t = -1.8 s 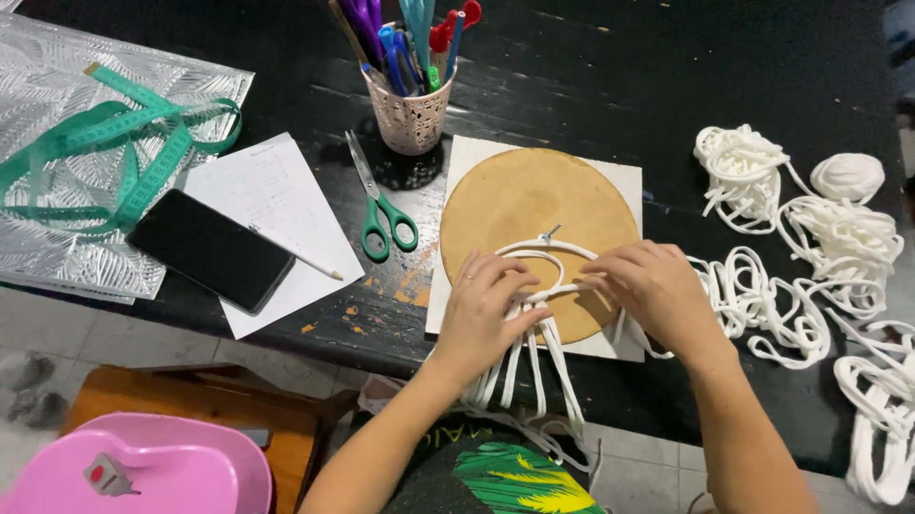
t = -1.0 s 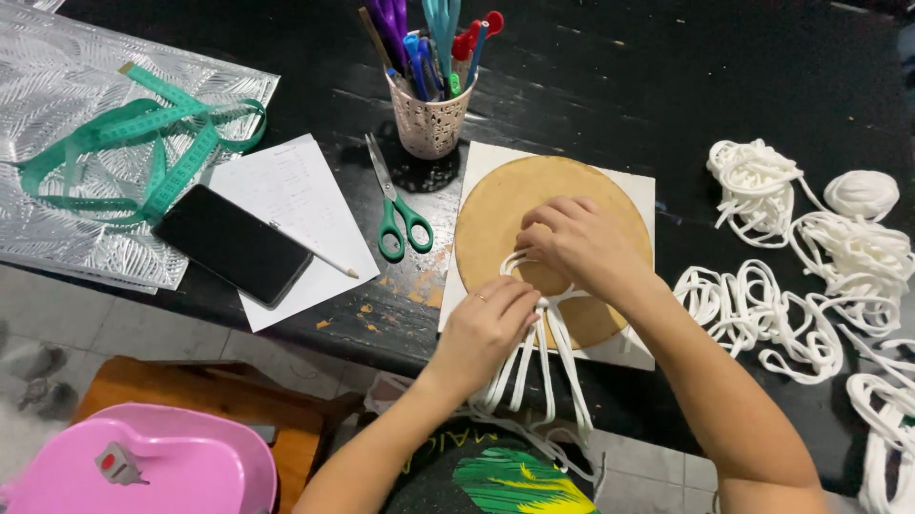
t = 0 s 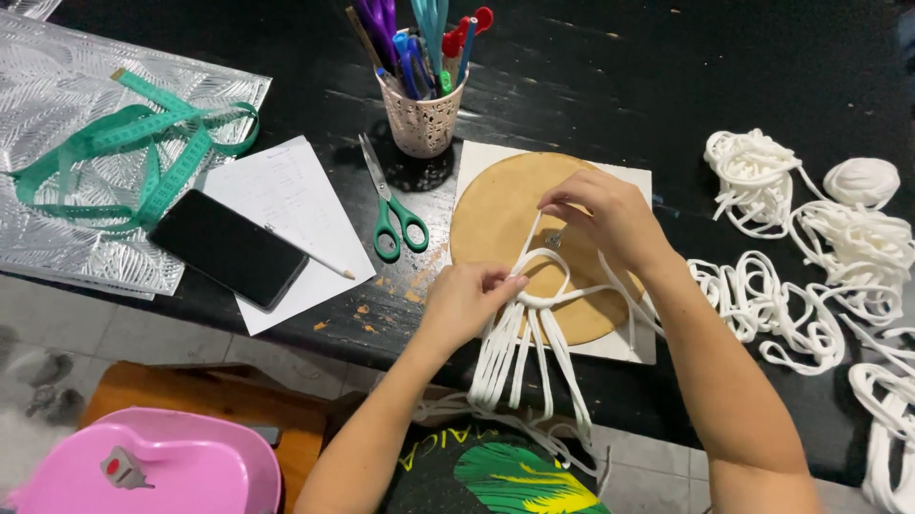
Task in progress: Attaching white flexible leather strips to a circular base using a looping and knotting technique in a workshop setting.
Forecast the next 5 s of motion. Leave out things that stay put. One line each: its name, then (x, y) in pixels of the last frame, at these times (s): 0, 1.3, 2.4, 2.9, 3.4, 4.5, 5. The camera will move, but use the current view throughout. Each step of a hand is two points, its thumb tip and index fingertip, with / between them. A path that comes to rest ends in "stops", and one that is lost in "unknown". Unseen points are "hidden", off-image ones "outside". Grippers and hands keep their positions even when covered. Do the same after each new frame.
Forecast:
knotted white leather strips: (530, 306) (527, 311) (529, 315) (540, 320) (539, 325) (545, 325) (558, 338)
left hand: (526, 284)/(518, 283) (526, 290)/(515, 289) (524, 296)/(525, 296) (543, 322)/(537, 290) (548, 310)/(544, 299) (554, 330)/(545, 309) (570, 361)/(560, 354)
right hand: (549, 209)/(540, 204) (590, 154)/(593, 155) (607, 155)/(612, 149) (550, 279)/(523, 267) (539, 272)/(535, 269) (545, 329)/(553, 310) (566, 338)/(561, 338)

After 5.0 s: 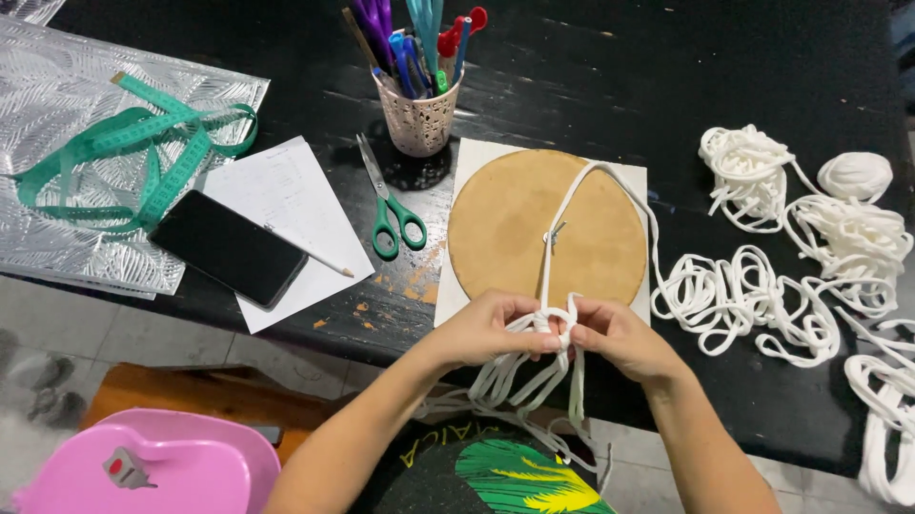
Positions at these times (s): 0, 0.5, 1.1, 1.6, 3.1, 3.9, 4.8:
knotted white leather strips: (553, 328) (554, 322) (556, 325) (560, 325) (570, 312) (571, 313) (564, 310)
left hand: (565, 349)/(556, 343) (552, 322)/(553, 307) (547, 313)/(549, 313) (548, 317)/(550, 317) (550, 310)/(562, 293) (550, 307)/(567, 299) (561, 321)/(559, 308)
right hand: (562, 328)/(557, 329) (545, 336)/(550, 309) (548, 326)/(547, 322) (553, 325)/(555, 318) (561, 315)/(562, 298) (552, 323)/(562, 304) (564, 308)/(569, 296)

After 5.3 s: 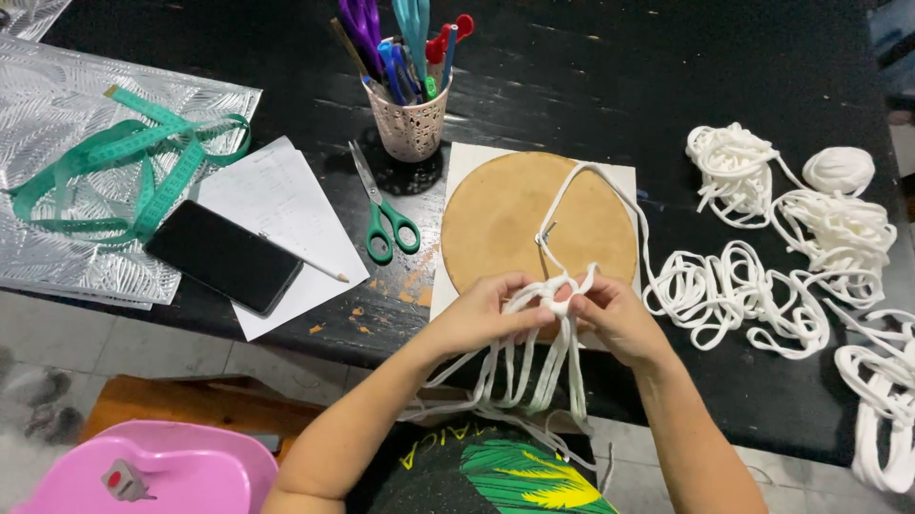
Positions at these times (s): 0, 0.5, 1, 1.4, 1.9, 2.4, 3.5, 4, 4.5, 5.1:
knotted white leather strips: (553, 306) (552, 305) (544, 299) (539, 299) (541, 304) (534, 306) (529, 310) (531, 307) stops
left hand: (547, 314)/(547, 302) (547, 302)/(549, 308) (551, 306)/(539, 301) (558, 313)/(546, 303) (554, 319)/(546, 313) (550, 326)/(539, 316) (541, 327)/(538, 321) (548, 327)/(534, 317) (554, 327)/(547, 322) (554, 334)/(541, 339)
right hand: (558, 296)/(557, 297) (557, 299)/(558, 297) (570, 289)/(555, 286) (553, 314)/(552, 294) (553, 322)/(551, 302) (554, 323)/(553, 299) (562, 319)/(563, 316) (527, 338)/(538, 314) (537, 326)/(545, 309) (549, 332)/(557, 313)

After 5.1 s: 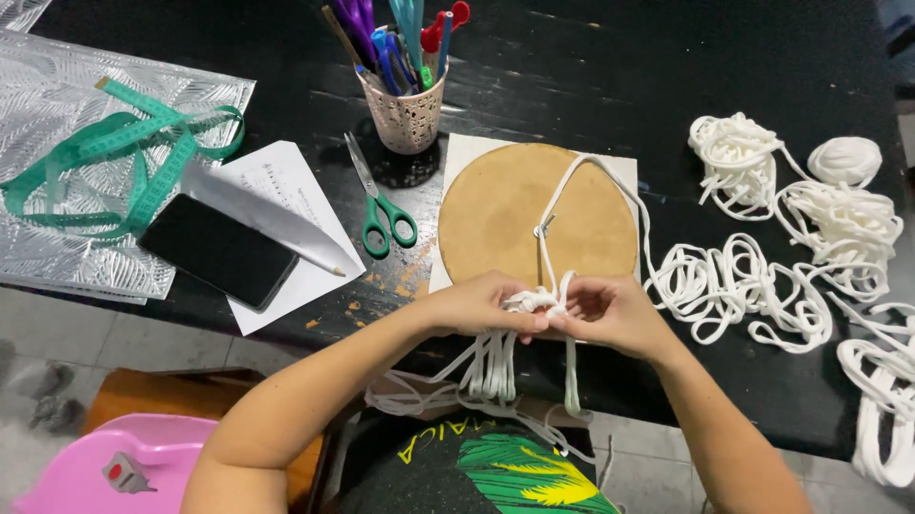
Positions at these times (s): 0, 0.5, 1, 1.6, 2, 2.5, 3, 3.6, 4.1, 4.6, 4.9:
knotted white leather strips: (535, 306) (531, 303) (533, 301) (535, 311) (534, 311) (531, 310) (545, 319) stops
left hand: (552, 330)/(539, 335) (570, 326)/(564, 317) (557, 314)/(554, 306) (546, 317)/(548, 308) (549, 320)/(545, 307) (539, 320)/(535, 315) (546, 310)/(549, 306) (548, 306)/(552, 309) (532, 303)/(544, 303) (559, 312)/(554, 299) (555, 300)/(552, 293)
right hand: (548, 327)/(557, 308) (557, 324)/(562, 308) (582, 323)/(583, 312) (548, 335)/(562, 317) (538, 323)/(557, 320) (550, 321)/(555, 317) (534, 317)/(559, 314) (545, 321)/(560, 325) (568, 286)/(547, 277) (583, 295)/(578, 296) (572, 288)/(560, 282)

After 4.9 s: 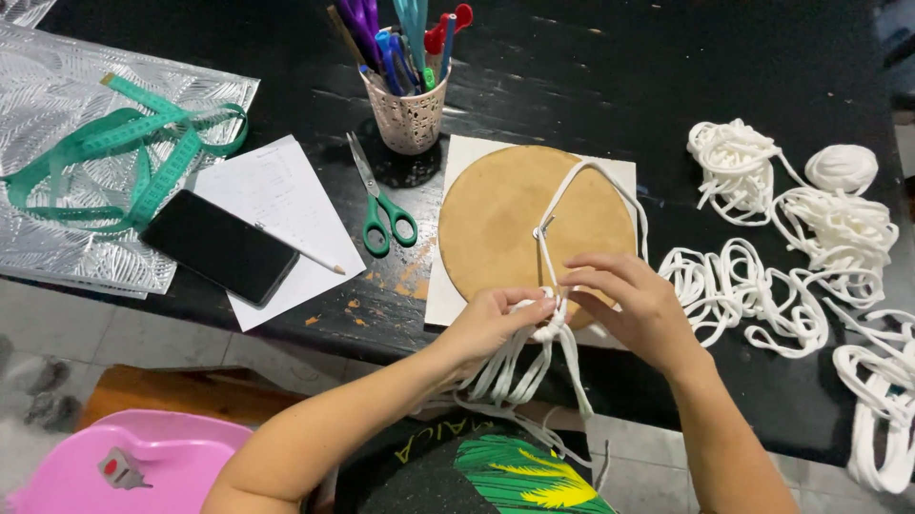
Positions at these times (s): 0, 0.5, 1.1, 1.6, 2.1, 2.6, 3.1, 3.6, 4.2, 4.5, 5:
knotted white leather strips: (545, 326) (529, 309) (529, 302) (536, 303) (535, 303) (535, 307) (537, 310) (541, 319) (536, 318) (528, 318) (528, 321)
left hand: (555, 302)/(552, 295) (542, 293)/(531, 282) (547, 286)/(537, 276) (554, 290)/(544, 282) (547, 316)/(536, 278) (547, 321)/(539, 285) (556, 310)/(549, 294) (552, 302)/(557, 304) (545, 311)/(538, 317) (539, 324)/(533, 319) (536, 325)/(532, 315)
right hand: (573, 290)/(561, 285) (561, 285)/(554, 287) (559, 282)/(557, 274) (570, 258)/(571, 257) (581, 274)/(578, 265) (566, 297)/(558, 293) (576, 267)/(573, 269) (574, 292)/(569, 281) (559, 283)/(563, 278) (609, 277)/(599, 257) (570, 284)/(554, 270)

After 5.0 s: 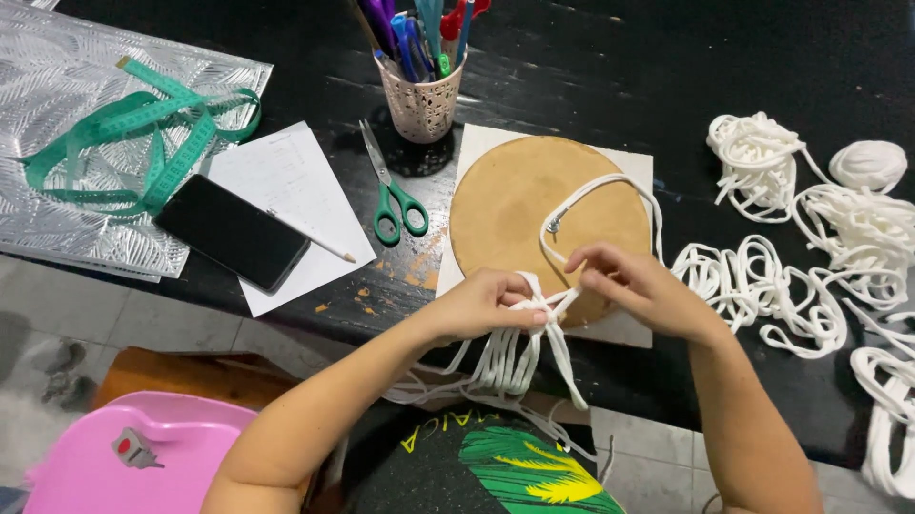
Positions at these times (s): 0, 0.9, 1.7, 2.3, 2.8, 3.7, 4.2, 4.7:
left hand: (548, 317)/(544, 307) (551, 318)/(550, 298) (535, 323)/(534, 310) (533, 310)/(541, 296) (531, 300)/(523, 303) (538, 326)/(543, 298) (555, 337)/(547, 339) (554, 346)/(555, 350)
right hand: (585, 277)/(569, 262) (554, 327)/(562, 312) (544, 315)/(536, 298) (562, 308)/(552, 295) (546, 345)/(575, 326) (553, 332)/(568, 310) (558, 335)/(577, 333) (568, 355)/(566, 352)

